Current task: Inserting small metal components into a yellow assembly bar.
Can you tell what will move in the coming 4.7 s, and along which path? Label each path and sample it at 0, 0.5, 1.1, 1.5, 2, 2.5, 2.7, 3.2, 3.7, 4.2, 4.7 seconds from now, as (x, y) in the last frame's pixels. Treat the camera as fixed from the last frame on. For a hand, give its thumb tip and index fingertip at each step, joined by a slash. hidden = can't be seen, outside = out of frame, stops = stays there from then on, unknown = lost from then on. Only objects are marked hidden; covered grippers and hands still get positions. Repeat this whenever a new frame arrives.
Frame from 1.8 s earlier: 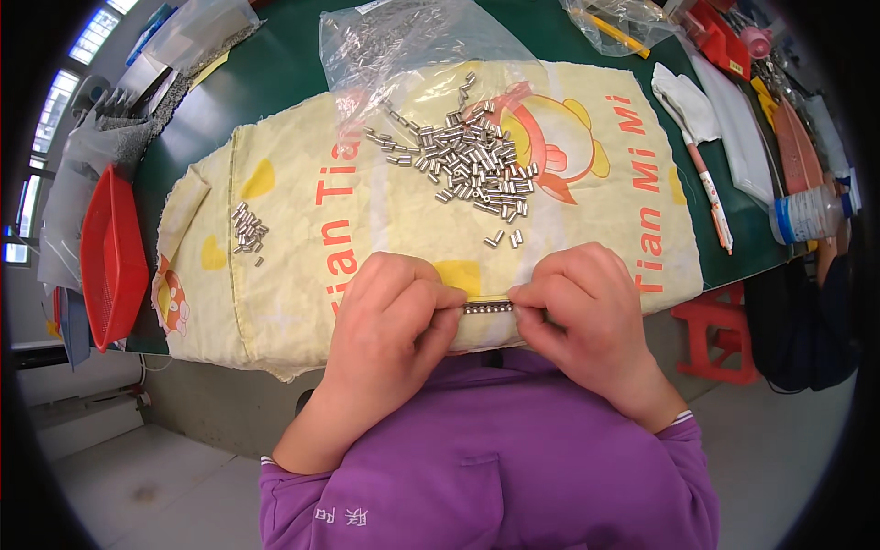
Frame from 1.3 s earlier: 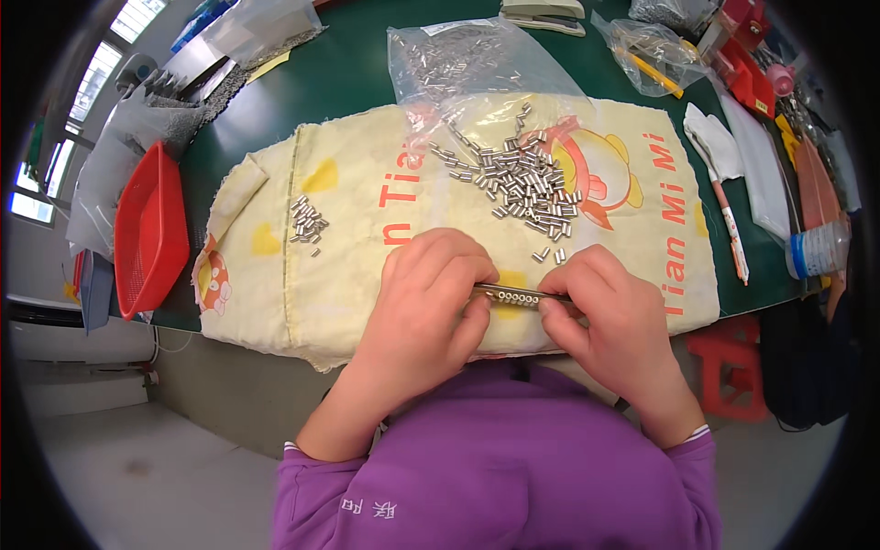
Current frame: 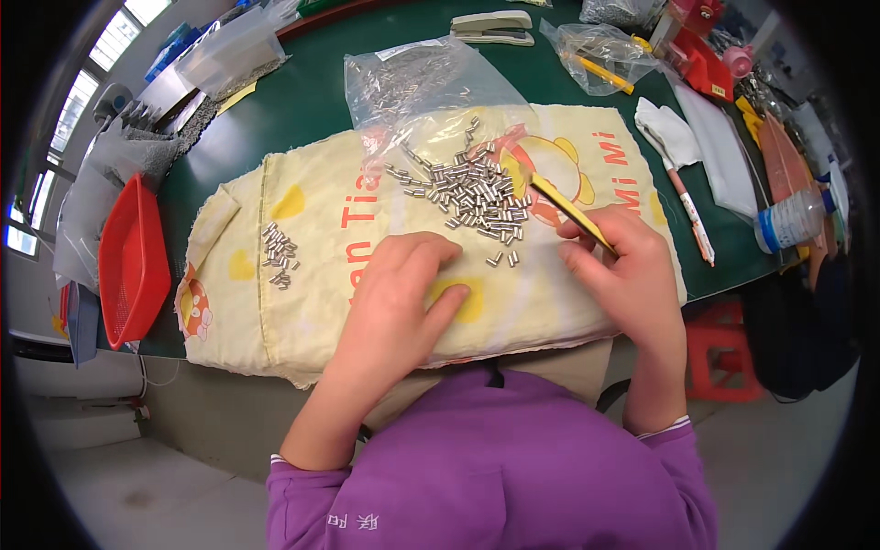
yellow magnetic bar: (575, 216) (505, 246) (511, 272) (505, 271) (501, 261) (513, 281) (516, 276) (511, 277) (508, 280) (492, 271) (475, 268)
bunch of small metal cylinders: hidden (489, 263) (493, 285) (498, 280) (503, 275) (489, 263) (494, 262) (496, 263) (493, 274) (491, 286) (486, 285)
left hand: (450, 288)/(451, 255) (485, 293)/(475, 256) (484, 300)/(482, 273) (479, 286)/(480, 268) (487, 292)/(487, 279) (472, 277)/(481, 244) (470, 281)/(486, 244) (497, 291)/(510, 233) (495, 302)/(501, 245) (469, 301)/(478, 252) (459, 290)/(458, 247)
right hand: (565, 251)/(569, 230) (519, 266)/(515, 244) (525, 290)/(531, 275) (532, 284)/(523, 271) (524, 270)/(512, 253) (537, 293)/(529, 276) (540, 290)/(533, 275) (534, 283)/(527, 270) (527, 283)/(522, 269) (522, 281)/(502, 263) (514, 271)/(487, 254)

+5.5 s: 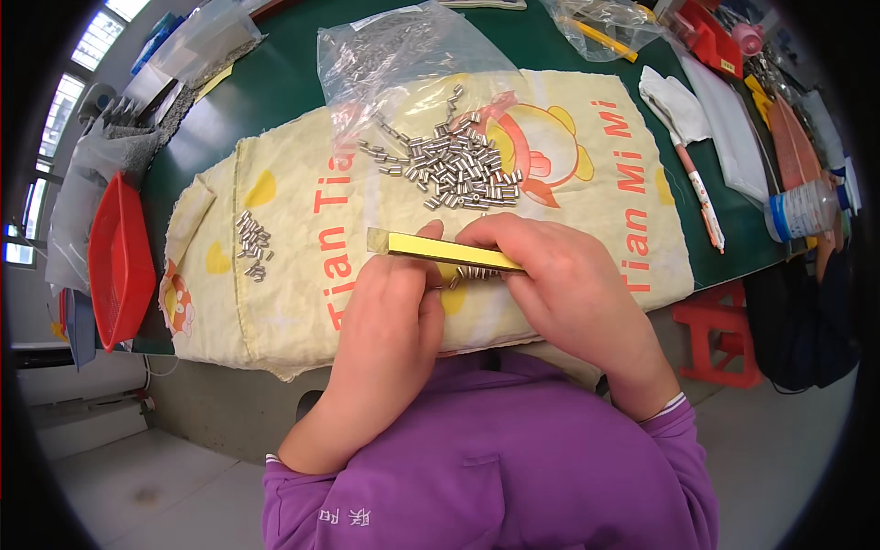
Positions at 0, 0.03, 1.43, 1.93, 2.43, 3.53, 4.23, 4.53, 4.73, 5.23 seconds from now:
yellow magnetic bar: (467, 254) (467, 255) (458, 253) (446, 266) (455, 258) (445, 261) (484, 248) (484, 245) (499, 245) (484, 275)
left hand: (428, 296)/(438, 231) (425, 294)/(436, 228) (446, 298)/(437, 228) (440, 292)/(422, 233) (448, 295)/(440, 210) (453, 294)/(415, 189) (476, 294)/(466, 218) (472, 293)/(465, 219) (464, 287)/(399, 173) (414, 295)/(405, 264)
right hand: (509, 266)/(476, 244) (509, 265)/(477, 244) (500, 258)/(465, 235) (484, 273)/(454, 252) (494, 263)/(464, 239) (485, 270)/(449, 247) (524, 266)/(493, 233) (523, 264)/(490, 230) (540, 252)/(510, 216) (542, 290)/(539, 259)

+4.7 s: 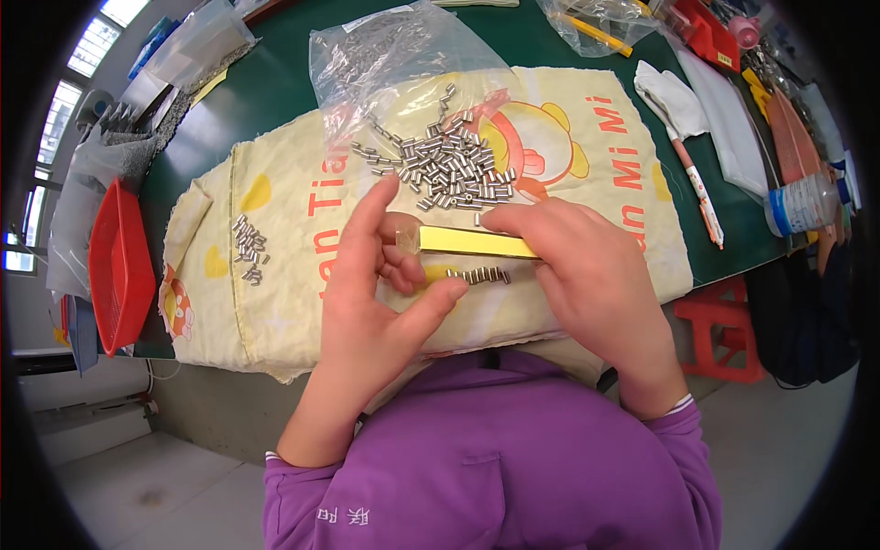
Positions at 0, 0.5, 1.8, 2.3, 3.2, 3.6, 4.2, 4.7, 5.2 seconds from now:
yellow magnetic bar: (492, 245) (478, 275) (473, 294) (480, 283) (476, 301) (477, 300) (477, 316) (480, 300) (348, 252)
bunch of small metal cylinders: (477, 276) hidden (471, 288) (471, 276) (474, 301) (474, 302) (476, 325) (476, 308) (326, 258)
left hand: (458, 288)/(390, 175) (408, 297)/(399, 266) (430, 309)/(426, 294) (430, 288)/(426, 281) (432, 315)/(432, 309) (424, 311)/(428, 294) (429, 326)/(432, 320) (430, 313)/(429, 302) (324, 268)/(323, 234)
right hand: (534, 252)/(503, 216) (538, 289)/(534, 259) (521, 297)/(516, 284) (524, 277)/(518, 268) (528, 310)/(524, 301) (516, 300)/(519, 285) (517, 321)/(522, 314) (525, 306)/(532, 291) (365, 280)/(358, 248)

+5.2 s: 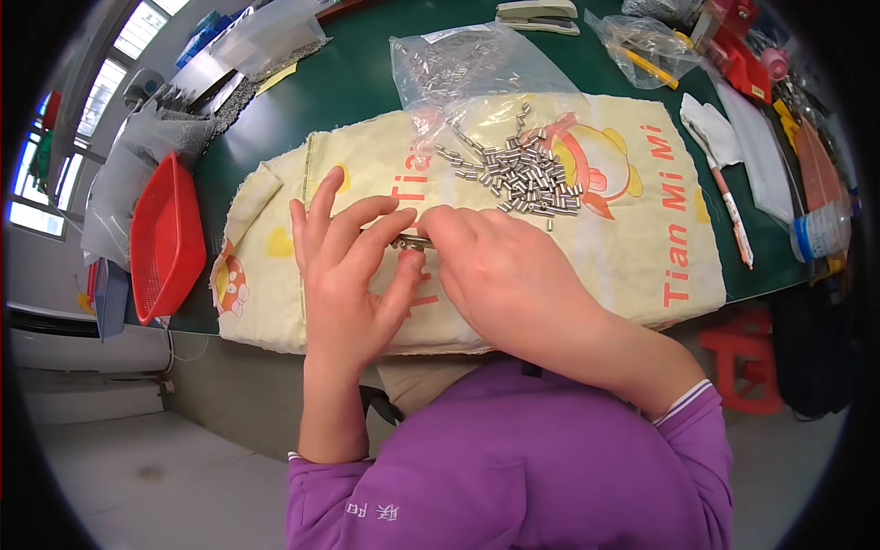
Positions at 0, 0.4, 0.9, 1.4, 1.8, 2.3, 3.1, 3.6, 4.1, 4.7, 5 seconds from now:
yellow magnetic bar: (429, 242) (412, 245) (451, 245) (669, 180) (561, 228) (525, 240) (520, 265) (521, 290) (529, 278) (517, 274) (534, 267)
bunch of small metal cylinders: hidden hidden hidden (501, 203) (537, 243) (531, 263) (538, 284) (530, 278) (546, 293) (546, 290) (541, 287)
left hand: (402, 255)/(407, 223) (353, 241)/(360, 227) (333, 235)/(337, 226) (513, 230)/(508, 190) (536, 258)/(537, 231) (512, 286)/(519, 228) (520, 291)/(542, 242) (520, 290)/(540, 240) (517, 283)/(538, 238) (510, 289)/(535, 238) (516, 281)/(533, 234)
right hand: (441, 270)/(442, 238) (434, 272)/(410, 237) (510, 271)/(495, 242) (648, 223)/(627, 225) (586, 260)/(583, 239) (563, 269)/(562, 246) (560, 284)/(553, 267) (567, 305)/(563, 291) (571, 295)/(569, 274) (561, 286)/(558, 267) (578, 284)/(575, 266)

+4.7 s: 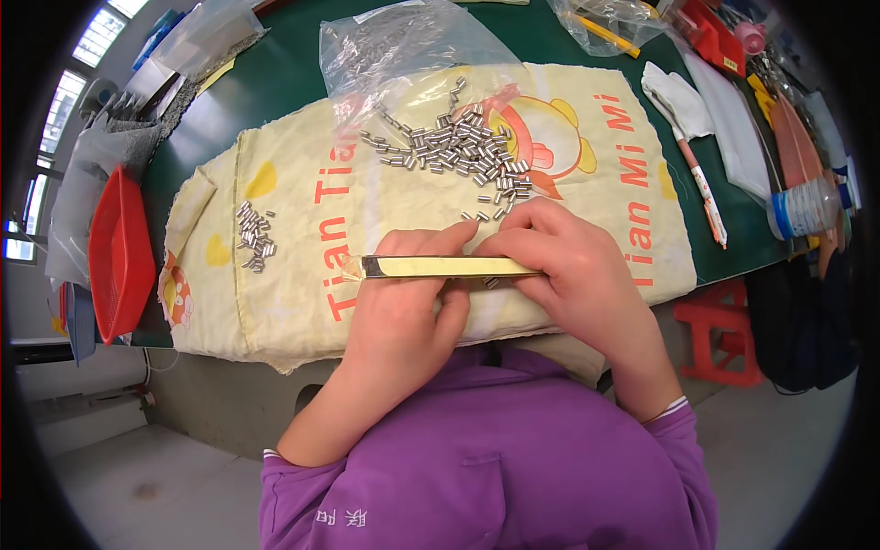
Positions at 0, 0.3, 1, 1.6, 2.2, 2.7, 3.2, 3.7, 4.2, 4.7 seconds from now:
yellow magnetic bar: (455, 267) (475, 258) (458, 219) (453, 224) (531, 177) (515, 188) (500, 158) (472, 294) (482, 299) (472, 305)
bunch of small metal cylinders: (491, 282) (485, 279) (477, 277) (482, 281) (476, 277) (474, 276) (471, 289) (471, 292) stops
left hand: (450, 283)/(472, 227) (456, 274)/(470, 222) (443, 292)/(447, 224) (447, 284)/(450, 268) (444, 288)/(446, 239) (435, 282)/(440, 243) (431, 321)/(432, 277) (405, 300)/(408, 268) (410, 302)/(408, 277) (429, 313)/(430, 297)
right hand: (507, 277)/(500, 257) (526, 274)/(521, 255) (510, 274)/(489, 226) (507, 270)/(484, 227) (511, 247)/(481, 209) (496, 238)/(460, 206) (504, 242)/(478, 203) (518, 323)/(497, 285) (523, 318)/(527, 287) (513, 321)/(509, 299)

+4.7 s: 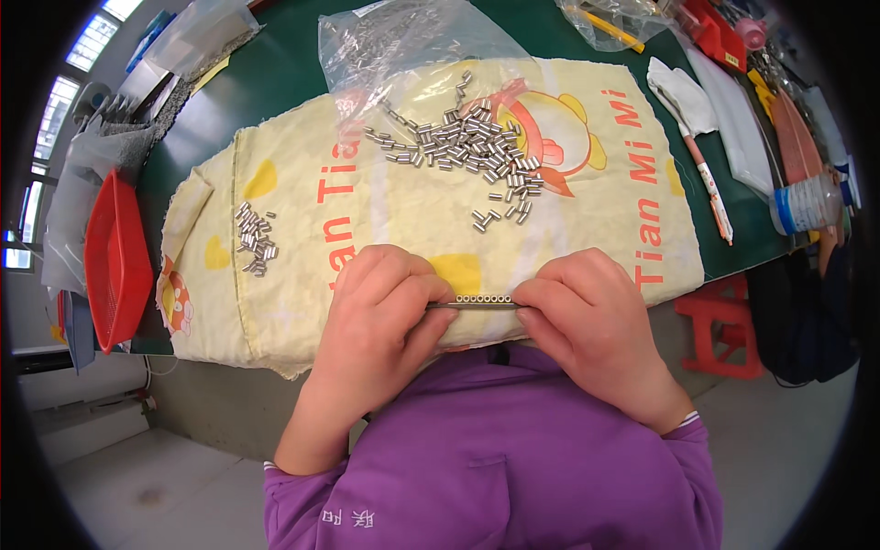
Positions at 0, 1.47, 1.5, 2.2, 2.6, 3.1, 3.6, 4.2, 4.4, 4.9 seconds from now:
yellow magnetic bar: (484, 305) (487, 275) (487, 275) (487, 295) (488, 295) (490, 309) (491, 300) (410, 244) (359, 234) (354, 242)
bunch of small metal cylinders: (483, 298) (483, 268) (483, 268) (486, 295) (486, 295) (489, 317) (489, 308) (376, 250) (330, 243) (279, 254)
left hand: (439, 314)/(441, 298) (442, 281)/(441, 275) (442, 281)/(441, 275) (439, 314)/(444, 300) (444, 305)/(444, 293) (446, 324)/(446, 318) (441, 311)/(442, 306) (369, 268)/(366, 216) (334, 256)/(333, 226) (287, 247)/(290, 232)
right hand: (526, 320)/(522, 298) (528, 274)/(525, 263) (528, 274)/(524, 263) (534, 299)/(528, 289) (525, 291)/(526, 276) (530, 311)/(529, 303) (528, 302)/(533, 292) (423, 262)/(424, 240) (376, 271)/(364, 238) (392, 264)/(365, 244)

